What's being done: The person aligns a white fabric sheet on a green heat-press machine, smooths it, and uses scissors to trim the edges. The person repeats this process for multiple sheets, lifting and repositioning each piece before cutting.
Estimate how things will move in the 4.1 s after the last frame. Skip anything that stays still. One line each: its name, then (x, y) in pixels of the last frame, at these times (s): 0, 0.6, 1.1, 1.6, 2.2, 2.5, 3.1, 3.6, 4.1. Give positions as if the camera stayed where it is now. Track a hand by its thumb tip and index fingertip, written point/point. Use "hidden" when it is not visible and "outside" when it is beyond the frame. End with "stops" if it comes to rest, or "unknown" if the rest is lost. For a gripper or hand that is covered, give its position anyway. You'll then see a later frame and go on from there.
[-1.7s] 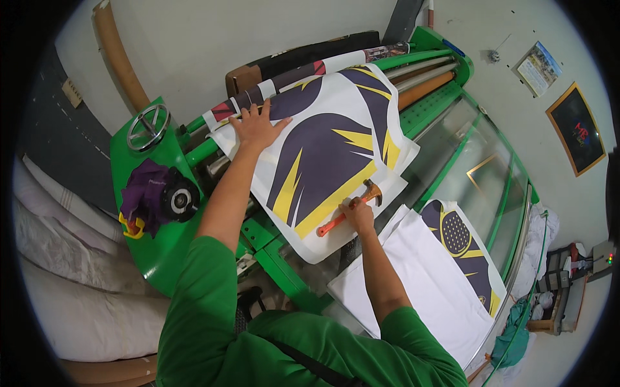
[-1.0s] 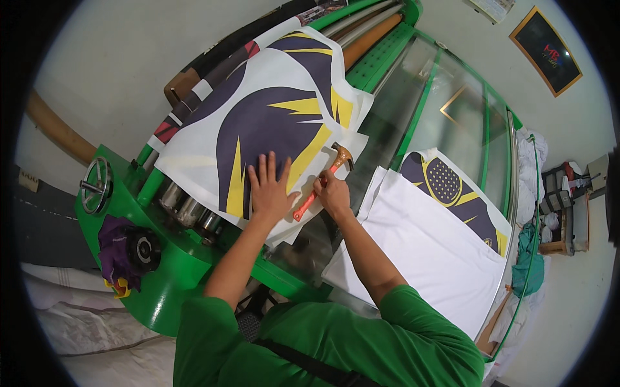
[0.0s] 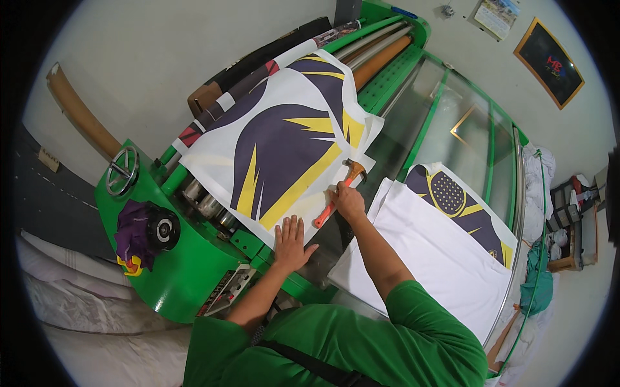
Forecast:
large white fabric sheet: (434, 259) (434, 259) (434, 259) (434, 259) (424, 289) (425, 287) (428, 284) (428, 287) (441, 292)
left hand: (316, 245)/(298, 220) (342, 282)/(331, 252) (330, 257)/(318, 251) (385, 254)/(383, 240) (413, 203)/(418, 196) (414, 206)/(414, 200) (411, 199)/(411, 195) (413, 207)/(414, 206) (424, 211)/(416, 206)
right hand: (330, 192)/(340, 191) (382, 268)/(390, 259) (450, 329)/(454, 325) (482, 319)/(486, 314) (498, 270)/(499, 266) (503, 272)/(503, 271) (500, 273)/(500, 270) (502, 272)/(504, 270) (510, 287)/(510, 282)

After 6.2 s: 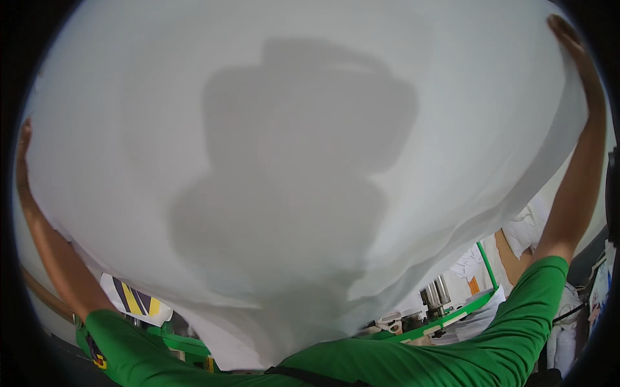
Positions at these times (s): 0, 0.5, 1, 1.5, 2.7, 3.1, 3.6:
large white fabric sheet: (300, 164) (318, 269) (329, 297) (324, 301) (316, 310) (315, 305) (329, 301)
left hand: (42, 123)/(51, 113) (213, 203)/(211, 204) (311, 288)/(308, 281) (331, 313)/(329, 315) (345, 324)/(340, 320) (341, 322)/(336, 319) (334, 320)/(336, 317)
right hand: (530, 32)/(531, 24) (415, 170)/(418, 165) (337, 285)/(339, 282) (334, 327)/(334, 323) (308, 259)/(309, 250) (313, 235)/(315, 235) (356, 211)/(355, 207)

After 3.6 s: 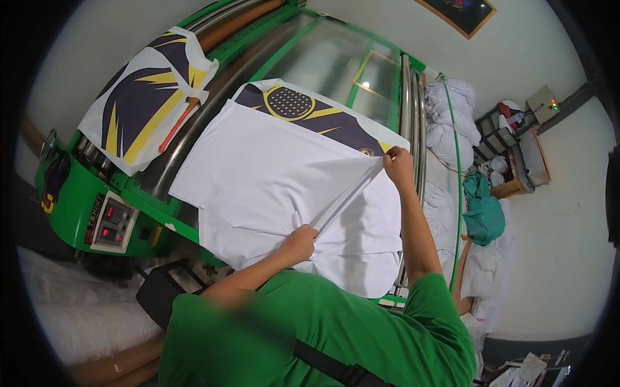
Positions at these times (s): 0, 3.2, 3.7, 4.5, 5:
large white fabric sheet: (315, 223) hidden (287, 75) (236, 191) (157, 248)
white fabric sheet: (257, 155) (257, 155) (257, 155) (286, 182) (271, 187)

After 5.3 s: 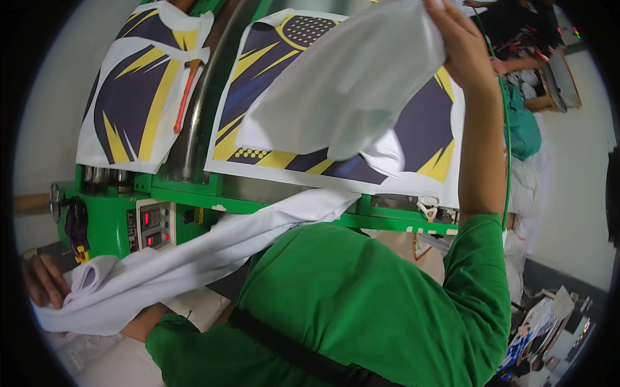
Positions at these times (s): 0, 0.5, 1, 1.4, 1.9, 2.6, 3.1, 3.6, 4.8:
large white fabric sheet: (189, 261) (183, 207) (196, 170) (282, 127) (325, 163) (339, 73) (354, 81) (341, 115) (336, 119)
white fabric sheet: (344, 92) (528, 221) (472, 256) (472, 233) (470, 225) stops

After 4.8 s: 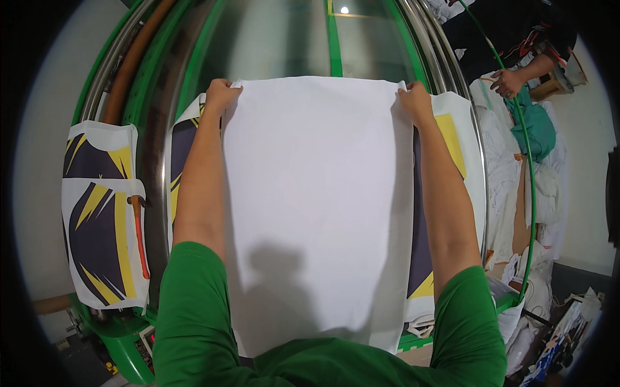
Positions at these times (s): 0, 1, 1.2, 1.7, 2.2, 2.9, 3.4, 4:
large white fabric sheet: (315, 213) (322, 211) (310, 212) (305, 223) (312, 245) (314, 243) (314, 243) (312, 257)
white-handled scissors: (420, 330) (420, 330) (420, 330) (420, 330) (420, 330) (419, 328) (442, 333) (431, 323)
left hand: (241, 89)/(233, 91) (279, 98)/(255, 80) (269, 108)/(246, 86) (266, 248)/(247, 217) (277, 316)/(260, 293) (323, 332)/(301, 310) (390, 329)/(367, 312) (393, 321)/(388, 321)
right hand: (402, 89)/(411, 83) (362, 110)/(382, 88) (351, 108)/(371, 83) (334, 271)/(352, 233) (326, 320)/(340, 294) (429, 315)/(422, 306) (454, 332)/(441, 314) (443, 318)/(426, 301)

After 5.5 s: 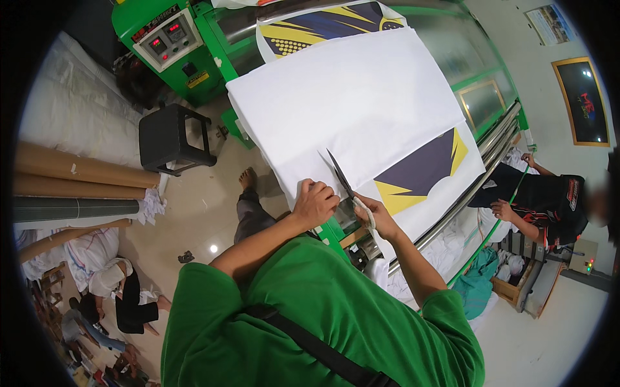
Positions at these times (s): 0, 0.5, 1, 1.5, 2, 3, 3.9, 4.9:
white-handled scissors: (350, 191) (345, 182) (339, 170) (331, 159) (322, 146) (304, 116) (286, 90) (287, 95)
left hand: (334, 206)/(334, 202) (335, 206)/(335, 202) (337, 205)/(334, 203) (336, 206)/(335, 203) (338, 211)/(341, 201) (324, 201)/(329, 186) unknown
right hand: (354, 211)/(351, 196) (348, 200)/(347, 185) (344, 186)/(341, 176) (336, 174)/(333, 166) (328, 162)/(326, 155) (311, 140)/(313, 134) (293, 111)/(300, 111) (294, 134)/(311, 110)

